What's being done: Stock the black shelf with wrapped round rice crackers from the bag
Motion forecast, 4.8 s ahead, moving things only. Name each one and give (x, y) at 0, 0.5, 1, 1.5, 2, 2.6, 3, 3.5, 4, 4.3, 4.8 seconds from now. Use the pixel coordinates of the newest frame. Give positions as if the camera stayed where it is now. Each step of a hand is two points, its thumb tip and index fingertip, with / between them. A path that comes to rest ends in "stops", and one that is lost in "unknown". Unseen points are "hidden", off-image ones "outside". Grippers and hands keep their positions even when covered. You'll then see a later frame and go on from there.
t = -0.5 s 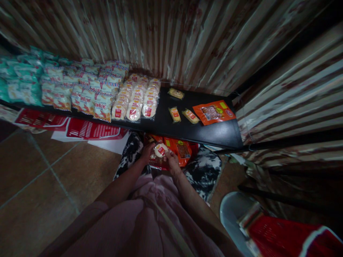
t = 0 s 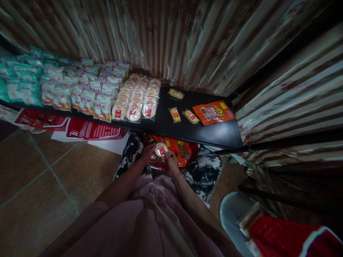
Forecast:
left hand: (158, 145)/(157, 147) (159, 147)/(158, 147) (159, 150)/(159, 148) (159, 149)/(159, 149) (159, 150)/(157, 150) (159, 150)/(160, 149) (160, 150)/(161, 150) (156, 146)/(159, 147) (157, 147)/(160, 147) (158, 149)/(161, 148) (162, 151)/(163, 148)
right hand: (164, 151)/(166, 152) (164, 153)/(165, 154) (164, 153)/(167, 155) (164, 153)/(166, 151) (162, 153)/(164, 149) (163, 155)/(162, 149) (159, 158)/(159, 150) (158, 158)/(157, 152) (163, 153)/(164, 150) (164, 153)/(164, 152) (166, 153)/(166, 153)

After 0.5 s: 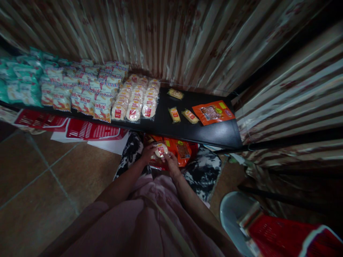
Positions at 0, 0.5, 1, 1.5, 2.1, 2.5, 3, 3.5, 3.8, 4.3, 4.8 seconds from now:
right hand: (164, 153)/(165, 154) (164, 153)/(167, 155) (164, 153)/(166, 151) (162, 153)/(164, 149) (163, 155)/(162, 149) (159, 158)/(159, 150) (158, 158)/(157, 152) (163, 153)/(164, 150) (164, 153)/(164, 152) (166, 153)/(166, 153) (167, 152)/(166, 153)

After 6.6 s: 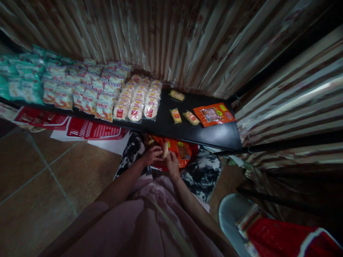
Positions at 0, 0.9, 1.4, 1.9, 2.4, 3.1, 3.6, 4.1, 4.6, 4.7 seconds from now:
wrapped round rice cracker with red label: (165, 150) (165, 152) (164, 153) (165, 153) (163, 153) (161, 151) (158, 145) (156, 138) (153, 130) (152, 129)
left hand: (162, 152)/(161, 150) (161, 153)/(160, 151) (161, 153)/(159, 150) (162, 152)/(160, 150) (159, 153)/(159, 148) (155, 148)/(156, 147) (152, 141)/(153, 141) (150, 136)/(150, 135) (146, 128)/(146, 127) (145, 126)/(145, 126)
right hand: (168, 153)/(165, 152) (172, 152)/(166, 152) (170, 153)/(167, 154) (170, 154)/(167, 156) (167, 156)/(166, 155) (165, 153)/(164, 151) (164, 147)/(163, 144) (161, 141)/(161, 137) (158, 132)/(158, 129) (157, 130)/(158, 127)

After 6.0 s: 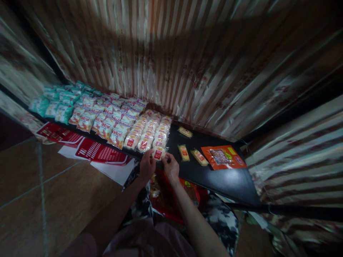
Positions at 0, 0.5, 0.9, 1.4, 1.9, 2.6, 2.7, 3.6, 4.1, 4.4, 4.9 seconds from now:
wrapped round rice cracker with red label: (158, 153) (158, 151) (158, 149) stops
left hand: (152, 158)/(154, 152) (152, 156)/(155, 151) (152, 157)/(155, 151) (157, 154)/(157, 147) (158, 155)/(157, 149) (157, 155)/(155, 148) (156, 155)/(154, 147) (154, 155)/(151, 145) (149, 153)/(145, 144) (143, 146)/(136, 139) (142, 146)/(136, 138)
right hand: (164, 157)/(164, 154) (164, 155)/(164, 153) (163, 154)/(164, 152) (163, 153)/(163, 151) (163, 152)/(165, 149) (162, 153)/(167, 147) (162, 153)/(167, 147) (162, 152)/(166, 146) (164, 152)/(169, 146) (156, 153)/(158, 144) (156, 153)/(156, 144)

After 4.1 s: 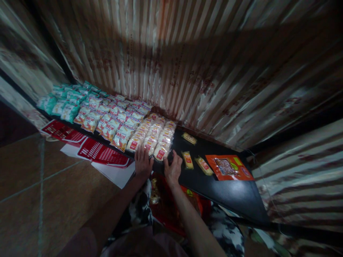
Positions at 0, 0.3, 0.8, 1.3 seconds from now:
left hand: (152, 157)/(148, 148) (146, 150)/(140, 142) stops
right hand: (167, 158)/(173, 151) (159, 158)/(161, 149) stops

